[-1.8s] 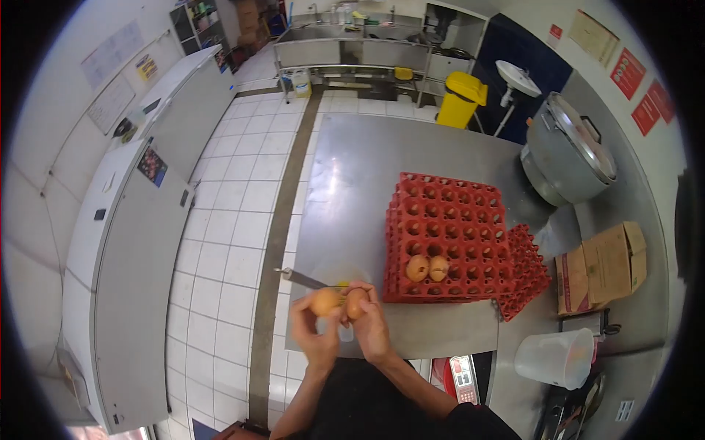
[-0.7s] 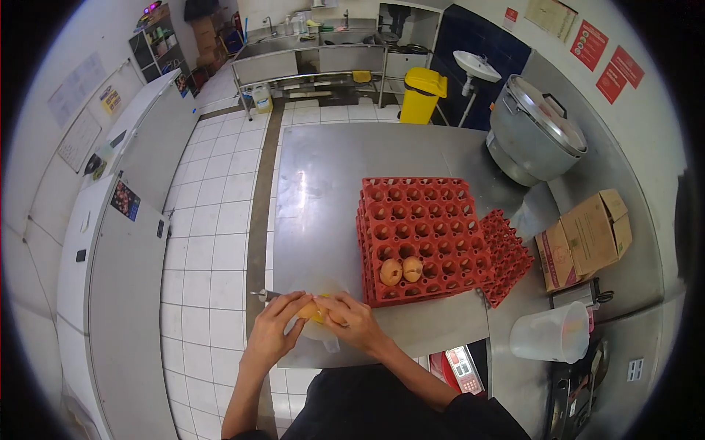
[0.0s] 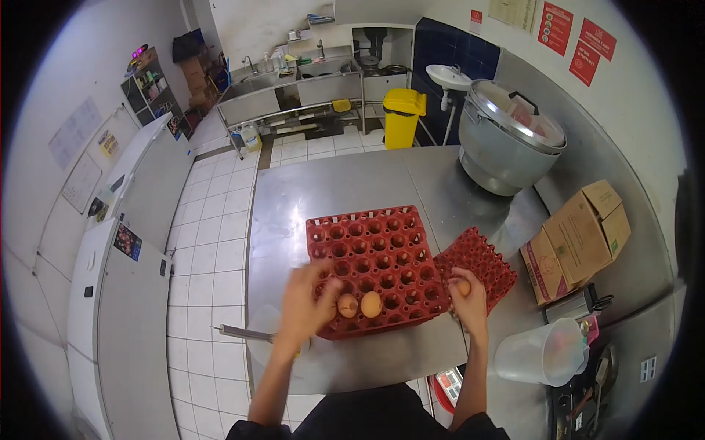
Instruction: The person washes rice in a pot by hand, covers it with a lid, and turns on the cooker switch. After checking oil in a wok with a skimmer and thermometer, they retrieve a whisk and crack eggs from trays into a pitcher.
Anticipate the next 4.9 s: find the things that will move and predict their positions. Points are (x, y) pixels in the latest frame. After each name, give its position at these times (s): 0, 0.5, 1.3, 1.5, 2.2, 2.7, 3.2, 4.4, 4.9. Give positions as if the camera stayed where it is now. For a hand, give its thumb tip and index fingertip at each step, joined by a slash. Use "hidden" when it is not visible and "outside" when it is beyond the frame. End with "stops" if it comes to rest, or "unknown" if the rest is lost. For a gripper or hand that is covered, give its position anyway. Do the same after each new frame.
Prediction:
red plastic egg tray: (374, 267) (385, 261) (388, 390) (389, 379) (401, 375) (376, 332) (372, 320) stops
stack of red trays of eggs: (373, 282) (373, 282) (373, 282) (373, 282) (368, 275) (367, 214) stops
brown egg: (371, 305) (390, 309) (382, 423) (384, 411) (395, 402) (369, 364) (367, 354) stops
brown egg: (462, 286) (491, 276) (451, 400) (449, 387) (457, 380) (433, 349) (448, 323) (294, 334) (268, 341)
brown egg: hidden hidden (359, 315) (359, 315) (353, 332) (351, 252) (359, 218) (272, 349) (248, 356)
brown egg: hidden hidden (337, 318) (337, 318) (332, 330) (343, 232) stops
brown egg: hidden hidden (380, 312) (380, 312) (378, 322) (375, 232) stops
brown egg: hidden hidden (401, 308) (401, 308) (400, 318) (392, 230) stops
brown egg: hidden hidden (421, 303) (421, 303) (420, 314) (409, 227) stops
brown egg: hidden hidden (376, 293) (376, 293) (374, 301) (372, 218) stops
brown egg: hidden hidden (397, 289) (397, 289) (396, 298) (388, 215) stops
brown egg: hidden hidden (416, 284) (416, 284) (416, 293) (404, 212) stops
brown egg: hidden hidden (356, 296) (356, 296) (353, 302) (354, 221) stops
left hand: (337, 282)/(327, 263) (315, 255)/(327, 255) (344, 391)/(346, 388) (343, 364)/(341, 358) (386, 328)/(380, 325) (364, 279)/(368, 277) (364, 239)/(367, 222) (281, 350)/(268, 337) (253, 357)/(247, 344)
right hand: (448, 285)/(449, 272) (480, 274)/(473, 266) (438, 398)/(439, 395) (435, 388)/(435, 385) (442, 376)/(442, 372) (421, 343)/(421, 342) (444, 317)/(445, 317) (287, 343)/(281, 332) (262, 352)/(246, 336)

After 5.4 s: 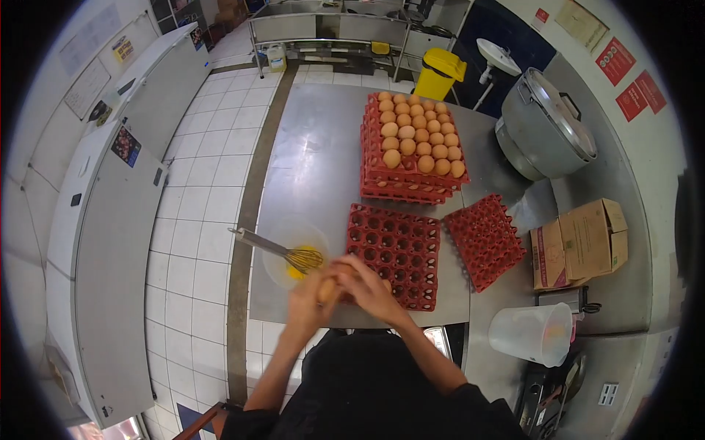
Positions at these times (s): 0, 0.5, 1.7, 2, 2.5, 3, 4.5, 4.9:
brown egg: (345, 273) (406, 291) stops
brown egg: (327, 289) (382, 299) (320, 256) (281, 260) (278, 261) (311, 271) (337, 251) (292, 253)
brown egg: (391, 158) (391, 158) (334, 256) (306, 247) (295, 255) (323, 260) (430, 294) (430, 294)
brown egg: (425, 164) (425, 164) (425, 164) (425, 164) (425, 164) (425, 164) (354, 249) (312, 250)
left hand: (342, 288)/(335, 270) (396, 298)/(385, 286) (324, 259)/(303, 243) (292, 257)/(275, 242) (290, 262)/(291, 239) (327, 270)/(326, 242) (344, 257)/(326, 237) (299, 258)/(281, 240)
right hand: (342, 283)/(335, 265) (424, 237)/(425, 225) (345, 239)/(338, 238) (308, 233)/(301, 234) (302, 264)/(292, 238) (328, 263)/(325, 241) (374, 234)/(353, 232) (318, 241)/(303, 239)

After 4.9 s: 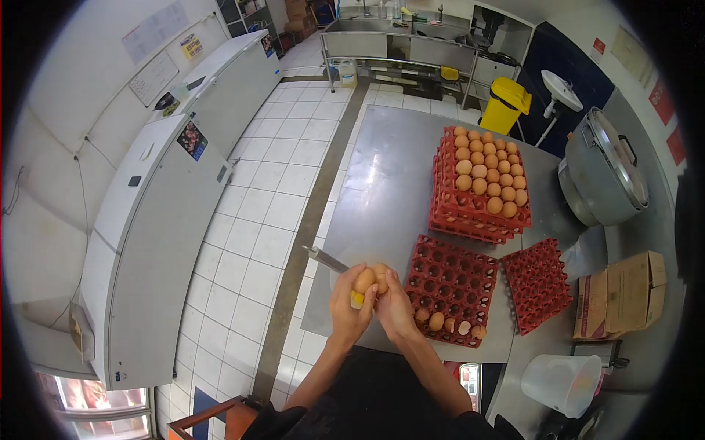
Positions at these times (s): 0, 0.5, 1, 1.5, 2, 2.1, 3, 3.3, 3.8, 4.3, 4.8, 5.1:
brown egg: (365, 279) (348, 293) (335, 292) (353, 299) (382, 321) (381, 323) (370, 279) (359, 281) (351, 291) (351, 288) (416, 309) (400, 317)
brown egg: (381, 277) (372, 285) (359, 276) (373, 285) (416, 298) stops
brown egg: (495, 205) (495, 205) (495, 205) (495, 205) (495, 205) (495, 205) (389, 283) (385, 282) (371, 282) (374, 277) (431, 301) (436, 295)
left hand: (370, 285)/(356, 266) (358, 293)/(361, 273) (346, 290)/(352, 274) (370, 295)/(374, 278) (400, 316)/(401, 300) (400, 319)/(399, 304) (381, 286)/(369, 266) (373, 287)/(360, 268) (363, 292)/(366, 268) (368, 290)/(371, 267) (431, 309)/(431, 293) (421, 315)/(416, 301)
right hand: (390, 270)/(375, 266) (367, 294)/(363, 268) (366, 289)/(355, 264) (380, 295)/(375, 273) (456, 263)/(460, 251) (474, 240)/(478, 229) (401, 273)/(386, 267) (393, 272)/(382, 267) (369, 293)/(369, 267) (379, 289)/(373, 257) (435, 301)/(439, 288) (489, 253)/(489, 245)

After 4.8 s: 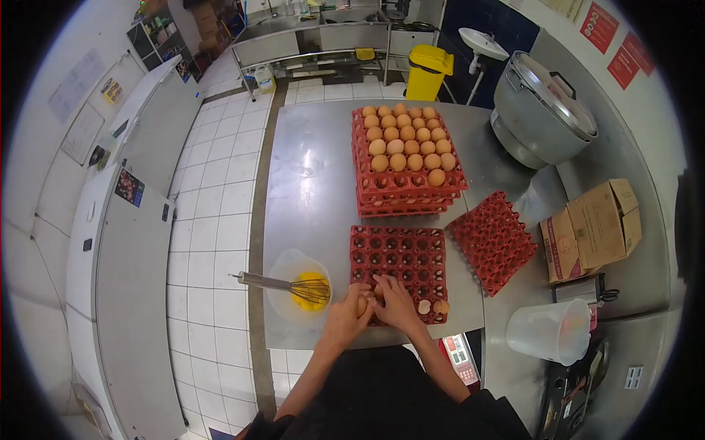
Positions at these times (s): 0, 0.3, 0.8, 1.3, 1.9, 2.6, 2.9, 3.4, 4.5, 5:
brown egg: (360, 305) (343, 318) (322, 300) (297, 278) (299, 285) (298, 289) (343, 300) (393, 291) stops
brown egg: (436, 177) (436, 177) (439, 178) (315, 279) (310, 287) (316, 289) (368, 298) (437, 294) (337, 279) (312, 285)
brown egg: (415, 162) (415, 162) (415, 162) (415, 162) (415, 162) (415, 162) (415, 162) (415, 162) (308, 285) (274, 300)
left hand: (373, 303)/(367, 287) (362, 313)/(352, 300) (343, 304)/(346, 296) (293, 293)/(272, 276) (279, 294)/(274, 277) (282, 305)/(283, 281) (344, 310)/(337, 292) (423, 210)/(427, 199) (324, 291)/(299, 287) (288, 302)/(272, 288)
right hand: (379, 291)/(380, 278) (421, 230)/(420, 222) (429, 177)/(447, 161) (312, 270)/(303, 265) (289, 295)/(287, 278) (302, 296)/(293, 279) (352, 304)/(353, 287) (430, 294)/(436, 283) (342, 275)/(327, 263) (311, 278)/(301, 273)

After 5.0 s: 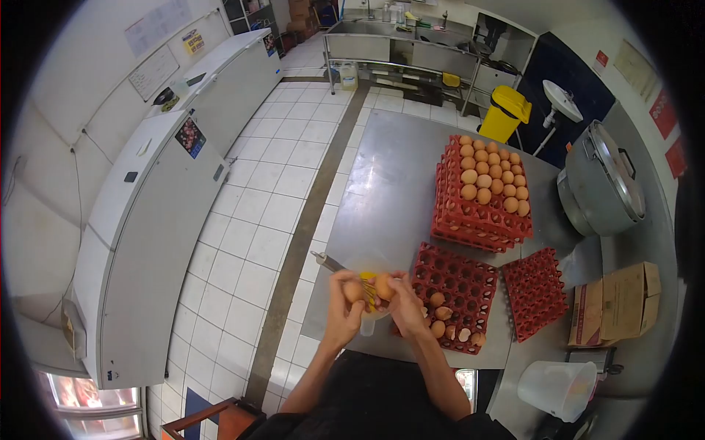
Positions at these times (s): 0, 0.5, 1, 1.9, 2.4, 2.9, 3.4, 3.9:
brown egg: (384, 286) (371, 289) (370, 285) (448, 310) (457, 316) stops
brown egg: (352, 290) (351, 295) (354, 296) (439, 317) (435, 331) (428, 322) (390, 280) (359, 290)
brown egg: (511, 205) (511, 205) (511, 205) (511, 205) (511, 205) (512, 205) (405, 280) (386, 283)
left hand: (367, 296)/(355, 279) (363, 297)/(365, 276) (363, 295)/(371, 277) (446, 320)/(449, 298) (449, 336)/(446, 315) (431, 330)/(429, 309) (401, 286)/(388, 265) (371, 294)/(361, 271)
right hand: (395, 279)/(385, 272) (372, 300)/(370, 274) (383, 294)/(377, 269) (446, 311)/(451, 294) (513, 223)/(523, 211) (509, 216)/(513, 194) (420, 277)/(404, 264) (390, 285)/(381, 275)

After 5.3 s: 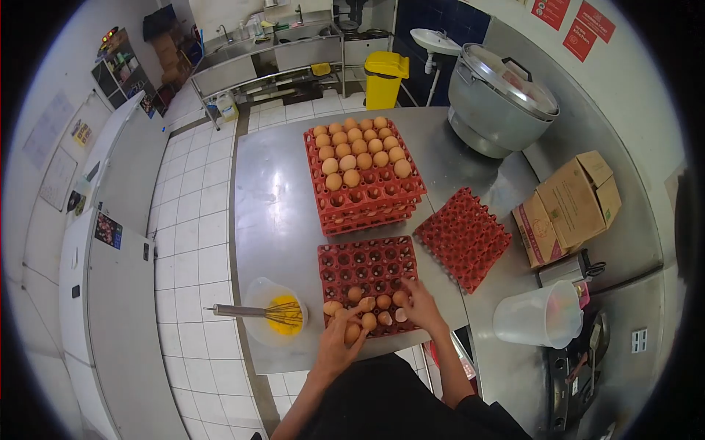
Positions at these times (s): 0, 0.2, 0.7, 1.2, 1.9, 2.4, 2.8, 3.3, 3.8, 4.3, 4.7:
brown egg: (351, 332) (344, 333) (338, 324) (281, 311) (273, 318) (337, 309) (412, 292) stops
brown egg: (402, 168) (402, 168) (409, 166) (287, 309) (280, 319) (358, 314) (432, 296) (442, 293) (336, 283) (280, 316) (279, 314)
brown egg: (351, 177) (351, 177) (351, 177) (351, 177) (351, 177) (351, 177) (351, 177) (350, 163) (302, 295) (260, 320) (257, 317)
left hand: (367, 330)/(357, 311) (364, 330)/(351, 314) (343, 332)/(330, 315) (274, 321)/(254, 307) (259, 327)/(254, 316) (338, 315)/(332, 299) (417, 281)/(415, 271) (349, 183)/(357, 174) (319, 298)/(295, 294) (262, 323)/(245, 316) (260, 326)/(251, 308)
right hand: (405, 294)/(406, 278) (414, 219)/(418, 203) (394, 170)/(405, 161) (293, 299)/(278, 295) (268, 326)/(259, 308) (344, 318)/(344, 297) (426, 298)/(429, 285) (433, 287)/(434, 286) (348, 278)/(333, 267) (282, 308)/(273, 301) (266, 324)/(258, 306)

